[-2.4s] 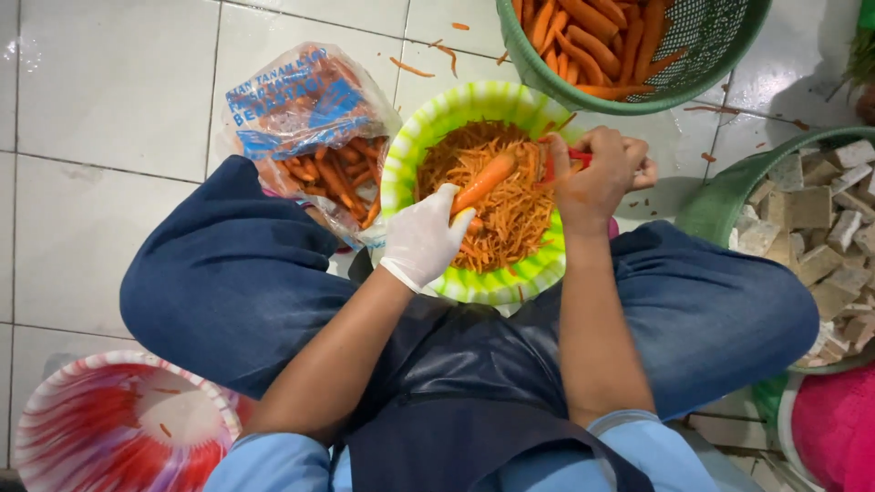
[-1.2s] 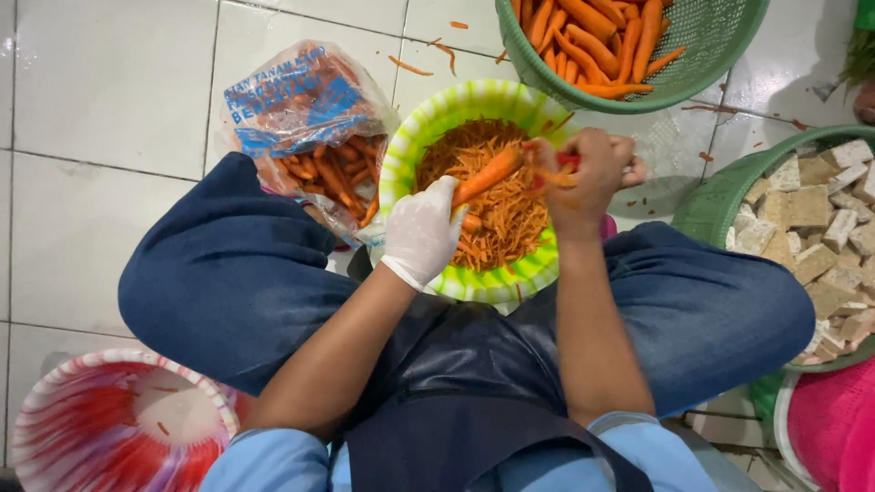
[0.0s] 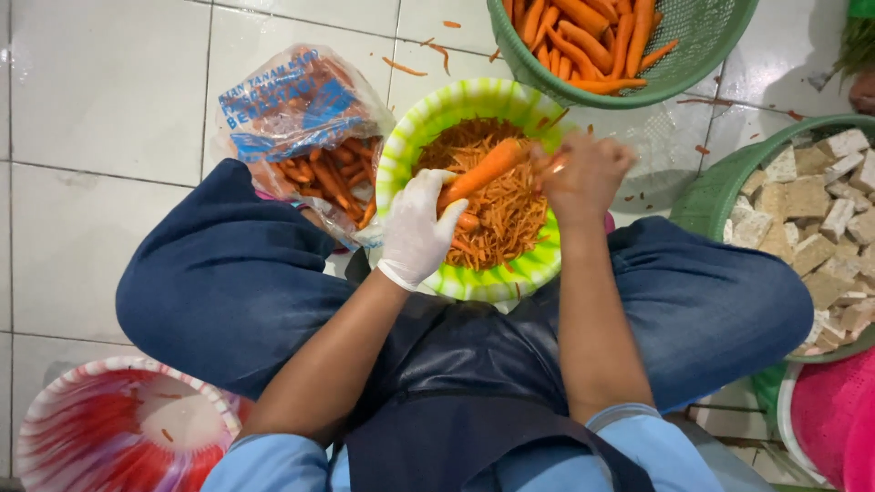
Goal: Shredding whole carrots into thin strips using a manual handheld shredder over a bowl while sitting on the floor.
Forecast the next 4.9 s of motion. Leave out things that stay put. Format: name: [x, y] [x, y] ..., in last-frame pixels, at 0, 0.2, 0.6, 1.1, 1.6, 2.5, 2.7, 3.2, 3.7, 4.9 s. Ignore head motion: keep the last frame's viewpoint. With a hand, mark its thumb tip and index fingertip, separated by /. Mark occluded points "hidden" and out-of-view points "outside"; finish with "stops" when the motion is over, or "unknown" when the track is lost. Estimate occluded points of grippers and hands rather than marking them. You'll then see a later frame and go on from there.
red handheld peeler: [550, 164] [521, 211] [513, 210] [541, 183] [517, 157] [555, 138] [490, 191] [548, 140] [486, 187] [551, 139]
tapered orange carrot: [480, 174] [464, 155] [438, 166] [493, 212] [471, 206] [476, 198] [470, 223] [478, 193] [465, 217] [477, 192]
left hand: [466, 204]/[455, 182] [459, 192]/[462, 174] [467, 188]/[452, 155] [492, 239]/[488, 237] [478, 238]/[471, 238] [481, 238]/[468, 223] [479, 238]/[465, 220] [473, 228]/[465, 220] stops
right hand: [538, 158]/[560, 170] [524, 190]/[533, 194] [497, 180]/[486, 172] [538, 146]/[541, 142] [482, 161]/[518, 157] [515, 140]/[555, 145] [461, 193]/[499, 177] [529, 143]/[562, 135] [453, 190]/[493, 177] [521, 134]/[561, 131]

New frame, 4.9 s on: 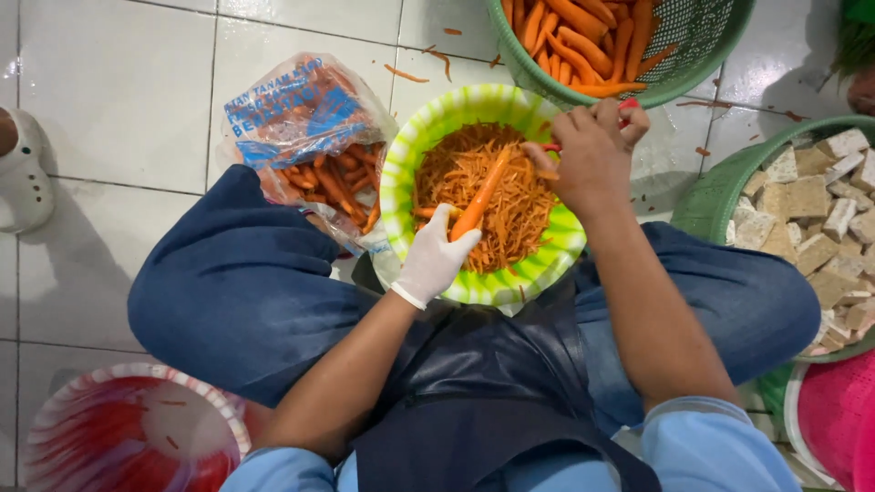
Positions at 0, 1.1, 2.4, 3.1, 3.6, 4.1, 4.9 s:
red handheld peeler: [551, 148] [502, 180] [491, 191] [499, 185] [573, 138] [510, 177] [540, 173]
tapered orange carrot: [479, 201] [469, 217] [463, 218] [464, 210] [478, 197] [475, 209] [482, 224]
left hand: [480, 235]/[466, 223] [470, 238]/[459, 220] [468, 235]/[451, 219] [470, 230]/[450, 212] [472, 225]/[452, 209] [458, 217]/[468, 203] [462, 226]/[479, 216]
right hand: [521, 143]/[561, 140] [471, 179]/[504, 180] [457, 182]/[496, 182] [462, 182]/[500, 182] [541, 127]/[581, 136] [474, 172]/[515, 171] [510, 172]/[544, 162]

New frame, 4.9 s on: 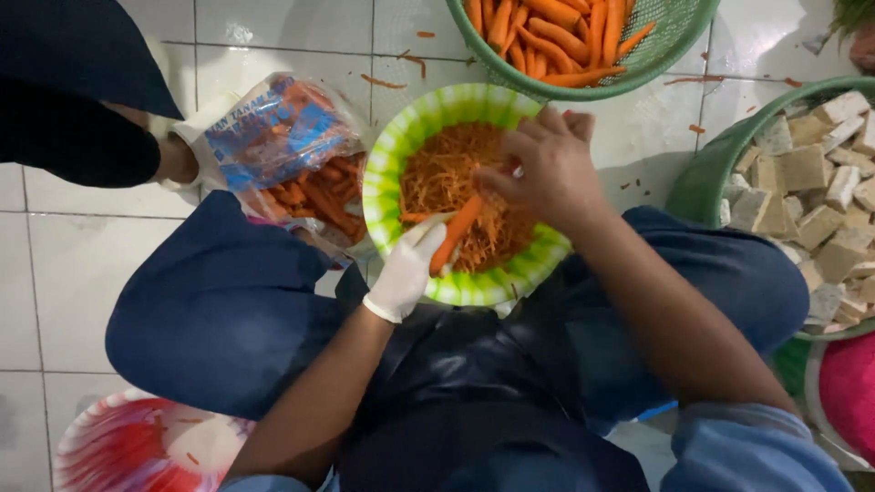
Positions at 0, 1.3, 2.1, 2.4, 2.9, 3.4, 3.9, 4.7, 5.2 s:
red handheld peeler: [509, 172] [524, 235] [520, 193] [503, 187] [502, 157] [482, 184] [509, 175] [469, 201] [464, 212]
thick curved orange carrot: [417, 217] [448, 222] [449, 191] [460, 219] [446, 210] [439, 215] [431, 188] [392, 195] [394, 199]
left hand: [438, 231]/[457, 218] [418, 227]/[415, 222] [438, 216]/[412, 189] [460, 236]/[461, 229] [443, 221]/[454, 227] [445, 220]/[454, 223] [427, 211]/[438, 211] [444, 218]/[417, 210] [441, 222]/[420, 214]
right hand: [478, 173]/[512, 160] [500, 213]/[526, 205] [511, 169]/[543, 173] [483, 168]/[523, 171] [466, 160]/[505, 158] [447, 179]/[488, 180] [514, 160]/[532, 172] [461, 183]/[493, 183] [461, 194]/[494, 201]

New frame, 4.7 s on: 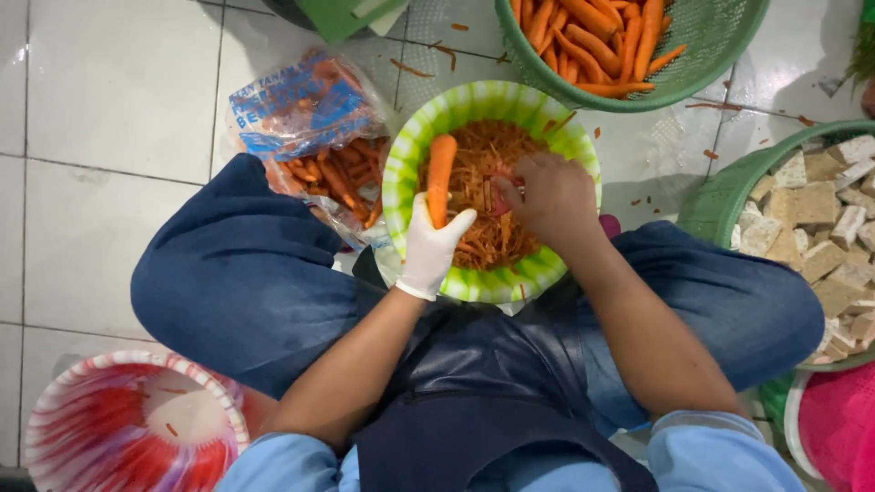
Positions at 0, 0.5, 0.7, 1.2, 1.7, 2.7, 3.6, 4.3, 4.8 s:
red handheld peeler: [502, 198] [494, 209] [493, 213] hidden hidden [545, 172] [518, 176] [538, 163] [554, 151]
thick curved orange carrot: [439, 182] [443, 185] [445, 186] [476, 193] [483, 195] [494, 200] [484, 221] [492, 203] [489, 192]
left hand: [475, 212]/[448, 202] [472, 216]/[451, 206] [475, 218]/[454, 207] [501, 233]/[476, 213] [502, 237]/[482, 218] [489, 220]/[495, 219] [493, 235]/[486, 212] [486, 228]/[492, 222] [468, 214]/[486, 213]
right hand: [497, 180]/[526, 183] [494, 191]/[524, 202] [503, 187]/[532, 201] [491, 209]/[518, 224] [502, 212]/[522, 223] [521, 156]/[563, 156] [487, 179]/[521, 165] [504, 158]/[545, 158] [517, 142]/[556, 147]

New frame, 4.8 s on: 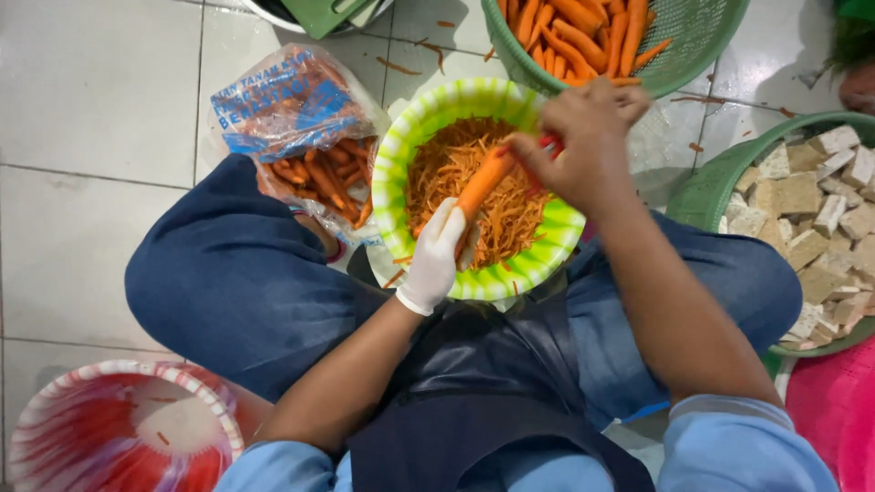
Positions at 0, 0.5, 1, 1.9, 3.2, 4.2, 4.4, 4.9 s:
red handheld peeler: [541, 148] [556, 123] [525, 137] [522, 144] [550, 139] [527, 165] [510, 175] [508, 192]
thick curved orange carrot: [479, 190] [467, 191] [466, 198] [472, 196] [483, 209] [483, 213] [484, 220] [481, 225]
left hand: [458, 212]/[475, 211] [441, 207]/[472, 221] [440, 208]/[465, 230] [448, 208]/[471, 228] [468, 217]/[487, 238] [469, 213]/[489, 216] [471, 216]/[490, 225] [472, 210]/[488, 231]
right hand: [505, 140]/[543, 144] [526, 107]/[566, 121] [489, 128]/[530, 122] [489, 135]/[536, 129] [525, 121]/[562, 126] [492, 166]/[530, 161] [479, 180]/[519, 172] [475, 194]/[519, 181]

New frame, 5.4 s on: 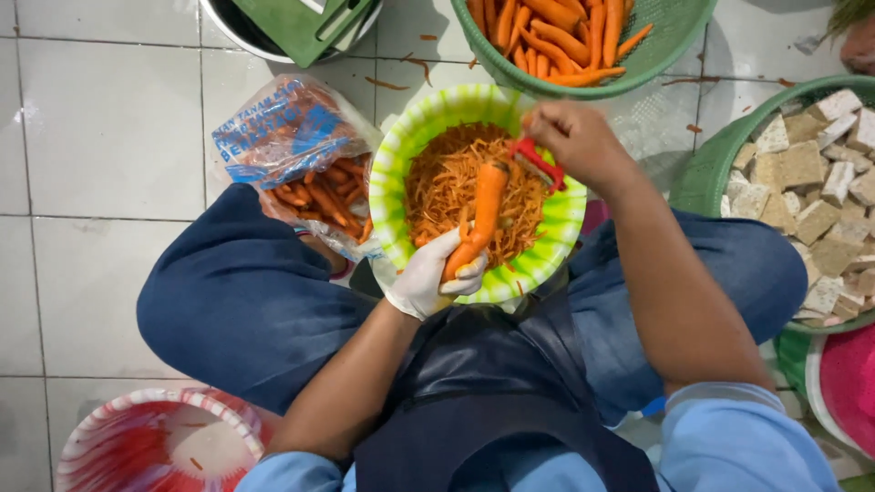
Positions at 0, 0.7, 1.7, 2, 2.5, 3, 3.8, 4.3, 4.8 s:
red handheld peeler: [536, 160] [516, 165] [508, 157] [516, 153] [515, 158] [505, 160] [497, 156] [503, 145] [493, 159]
thick curved orange carrot: [483, 219] [476, 209] [472, 212] [472, 206] [473, 205] [465, 219] [458, 221] [455, 226] [453, 231]
left hand: [461, 225]/[488, 238] [476, 231]/[477, 219] [471, 242]/[463, 206] [475, 235]/[468, 206] [461, 226]/[469, 204] [456, 228]/[475, 213] [451, 220]/[463, 201] [443, 215]/[461, 227] [434, 207]/[459, 224]
right hand: [526, 123]/[529, 140] [482, 157]/[520, 160] [474, 159]/[517, 153] [474, 150]/[521, 144] [493, 132]/[526, 137] [478, 136]/[516, 146] [470, 141]/[507, 146] [473, 141]/[513, 142] [457, 158]/[500, 152]

